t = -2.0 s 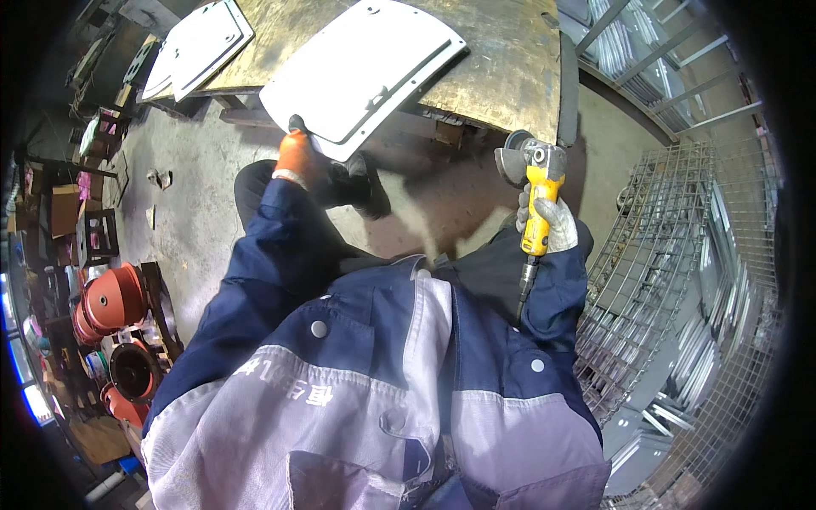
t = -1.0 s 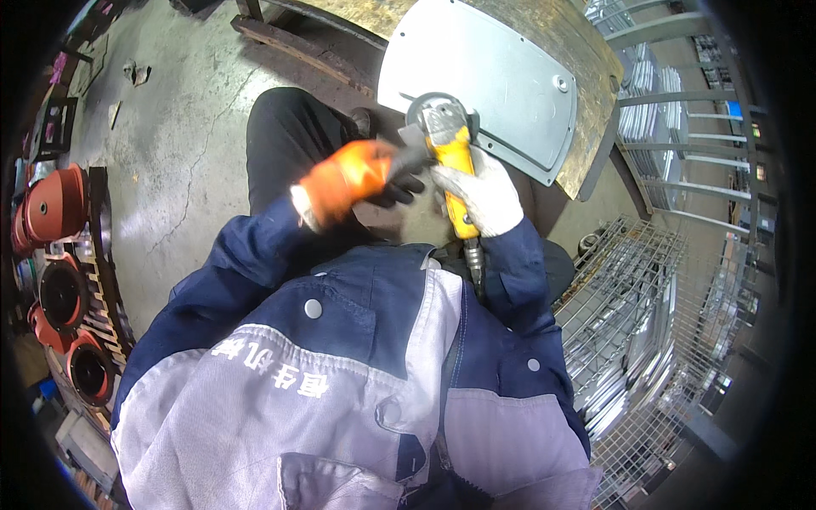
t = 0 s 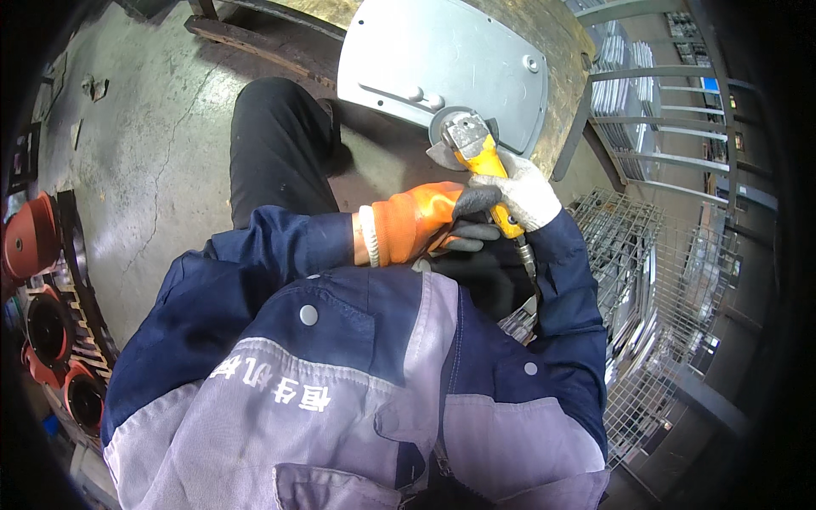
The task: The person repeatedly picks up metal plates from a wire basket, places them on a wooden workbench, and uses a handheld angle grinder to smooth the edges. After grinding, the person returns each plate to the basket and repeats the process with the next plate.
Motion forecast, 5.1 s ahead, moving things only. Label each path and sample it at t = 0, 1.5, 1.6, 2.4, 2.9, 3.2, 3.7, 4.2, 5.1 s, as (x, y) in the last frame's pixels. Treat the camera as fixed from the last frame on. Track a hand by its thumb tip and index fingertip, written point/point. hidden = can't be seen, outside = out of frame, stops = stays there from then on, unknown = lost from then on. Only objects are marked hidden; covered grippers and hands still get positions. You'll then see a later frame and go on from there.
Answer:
yellow angle grinder: (481, 159) (442, 176) (451, 178) (555, 253) (551, 246) (532, 244) (521, 273) (502, 288) (530, 282)
gray metal plate: (444, 70) (444, 70) (444, 70) (481, 87) (520, 12) outside outside stops
left hand: (488, 192)/(497, 216) (454, 192)/(442, 214) (460, 195)/(450, 217) (474, 132)/(483, 132) (403, 47)/(398, 10) outside outside (625, 323)/(628, 322) (582, 364)/(588, 344)
right hand: (475, 180)/(471, 162) (431, 197)/(426, 170) (439, 201)/(435, 174) (556, 266)/(547, 241) (551, 260)/(543, 238) (531, 251)/(521, 232) (521, 273)/(514, 260) (500, 286)/(496, 279) (536, 281)/(534, 268)

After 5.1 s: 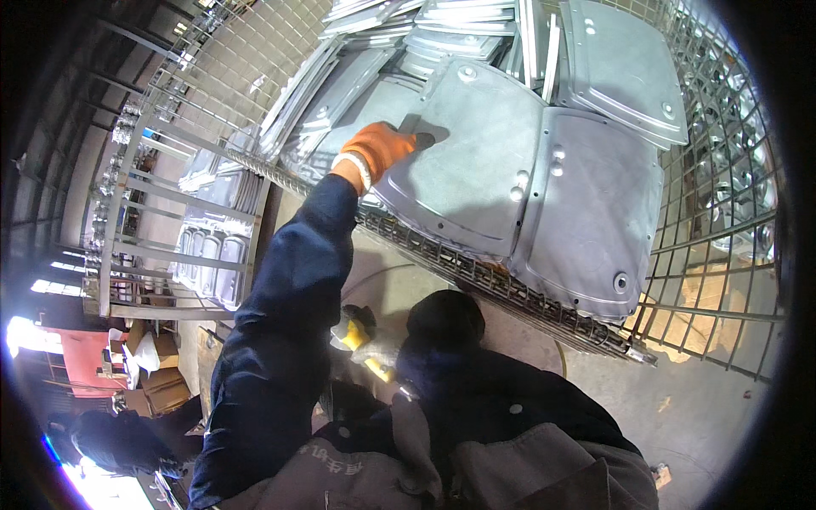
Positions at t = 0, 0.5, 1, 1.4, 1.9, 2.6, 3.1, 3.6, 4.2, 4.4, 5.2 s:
yellow angle grinder: (358, 342) (364, 337) (393, 354) (372, 344) (356, 388) (309, 468) (315, 435) (297, 410) (282, 451) (287, 442) (290, 378)
gray metal plate: (469, 150) (475, 142) (385, 149) (244, 374) (263, 421) stops
left hand: (424, 140)/(397, 144) (446, 132)/(423, 120) (354, 208)/(346, 169) (236, 425)/(236, 408) (250, 465)/(248, 464) (311, 484)/(313, 470) (324, 454)/(325, 439) (299, 436)/(304, 415) (277, 458)/(291, 440) (285, 445)/(302, 429) (305, 401)/(306, 386)
right hand: (347, 353)/(343, 348) (354, 345)/(349, 344) (379, 349)/(374, 348) (368, 359)/(370, 353) (362, 397)/(356, 388) (327, 466)/(323, 457) (337, 436)/(329, 427) (317, 410)/(311, 399) (290, 455)/(289, 446) (292, 450)/(292, 440) (301, 383)/(301, 370)

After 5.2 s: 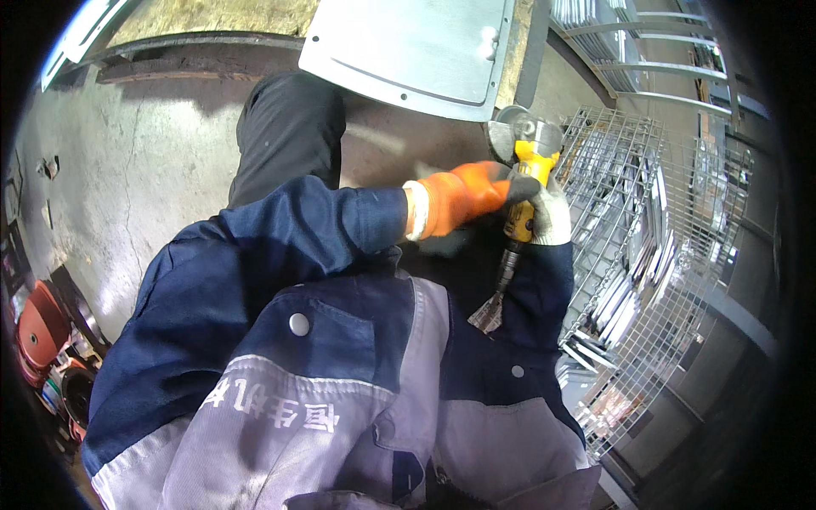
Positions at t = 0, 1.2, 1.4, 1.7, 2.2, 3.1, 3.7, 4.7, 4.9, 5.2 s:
yellow angle grinder: (532, 166) (512, 191) (504, 204) (429, 191) (308, 103) (435, 111) (539, 148) (401, 138) (468, 149) (533, 173)
gray metal plate: (411, 48) (373, 15) stops
left hand: (508, 191)/(515, 183) (236, 46)/(258, 50) (225, 50)/(263, 48) (288, 152)/(315, 140) (296, 164)/(350, 154) (443, 146)/(466, 157) (541, 173)/(544, 193) (413, 172)/(420, 189) (481, 174)/(480, 196) (453, 98)/(467, 108)
right hand: (520, 177)/(519, 163) (510, 196)/(499, 181) (499, 216)/(491, 196) (415, 230)/(415, 191) (322, 133)/(318, 100) (429, 151)/(427, 119) (522, 172)/(523, 143) (389, 172)/(397, 134) (450, 175)/(460, 146) (522, 182)/(523, 164)

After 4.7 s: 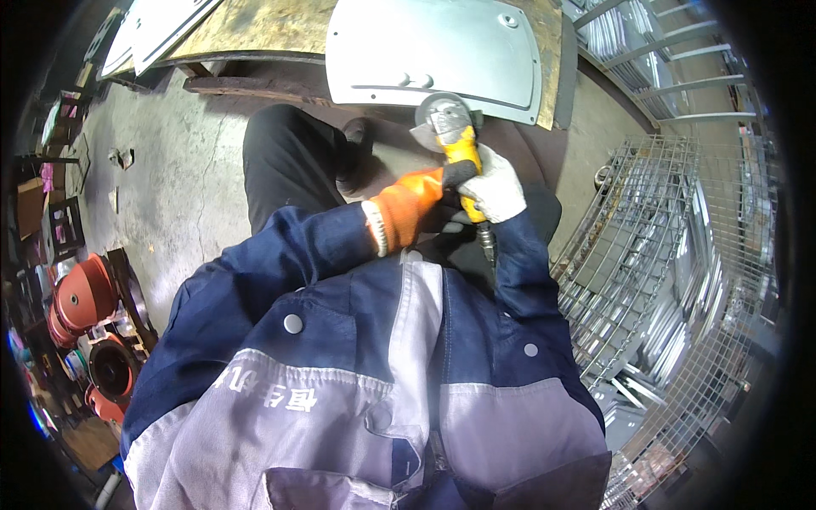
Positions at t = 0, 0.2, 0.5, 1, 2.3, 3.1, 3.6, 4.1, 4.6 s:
yellow angle grinder: (459, 147) (515, 159) (575, 185) (583, 202) (397, 128) (361, 149) (475, 157) (550, 192) (541, 205)
gray metal plate: (433, 54) (433, 54) (433, 54) (376, 63) (405, 53) (405, 53) (405, 53) (367, 45) (384, 58)
left hand: (468, 167)/(475, 188) (525, 175)/(527, 199) (501, 119)/(514, 129) (349, 104)/(369, 109) (391, 148)/(419, 155) (370, 182)/(388, 174) (470, 205)/(483, 183) (352, 99)/(373, 100) (287, 91)/(303, 105)
right hand: (450, 178)/(456, 148) (502, 186)/(510, 161) (566, 192)/(567, 178) (579, 208)/(572, 194) (401, 158)/(402, 138) (369, 178)/(371, 157) (468, 182)/(471, 160) (545, 201)/(540, 186) (533, 217)/(531, 200)

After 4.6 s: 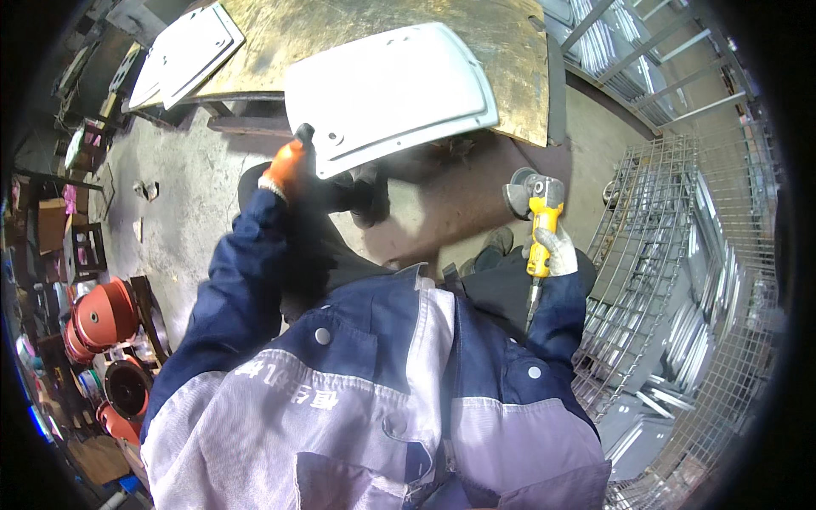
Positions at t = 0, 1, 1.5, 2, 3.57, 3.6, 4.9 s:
yellow angle grinder: (543, 219) (361, 145) (469, 161) (411, 168) (549, 218) (549, 217) (549, 254)
gray metal plate: (389, 96) (413, 89) (413, 89) (413, 89) (396, 93) (392, 93) (240, 27)
left hand: (305, 129)/(319, 142) (367, 194)/(386, 182) (456, 204)/(467, 203) (419, 222)/(426, 207) (406, 165)/(409, 138) (403, 166)/(404, 141) outside
right hand: (536, 231)/(534, 216) (355, 160)/(365, 151) (454, 176)/(464, 167) (411, 181)/(411, 167) (539, 220)/(538, 213) (539, 219)/(537, 212) (545, 254)/(538, 246)

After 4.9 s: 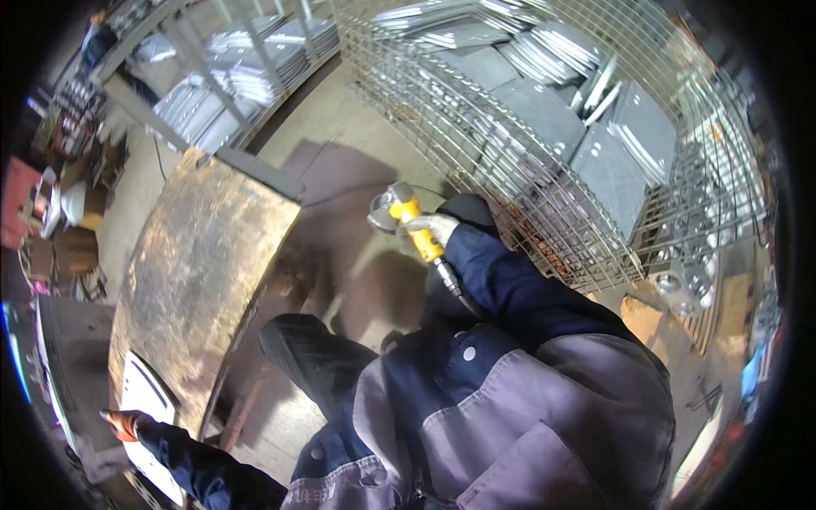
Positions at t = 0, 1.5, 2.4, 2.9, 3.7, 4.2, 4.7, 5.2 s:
yellow angle grinder: (411, 219) (427, 202) (408, 213) (386, 208) (346, 281) (365, 296) (283, 331) (277, 323)
gray metal plate: (535, 117) (561, 109) (247, 184) (227, 280) (223, 292) stops
left hand: (109, 406)/(112, 414) (543, 86)/(537, 93) (217, 243)/(199, 221) (172, 331)/(167, 330) (264, 318)/(263, 306) (274, 347)/(283, 338) (290, 346)/(310, 322) (275, 332)/(286, 308)
right hand: (408, 226)/(401, 228) (425, 219)/(416, 215) (402, 224)/(399, 223) (396, 207)/(378, 218) (370, 288)/(343, 287) (378, 308)/(356, 302) (311, 337)/(294, 326) (301, 322)/(288, 317)

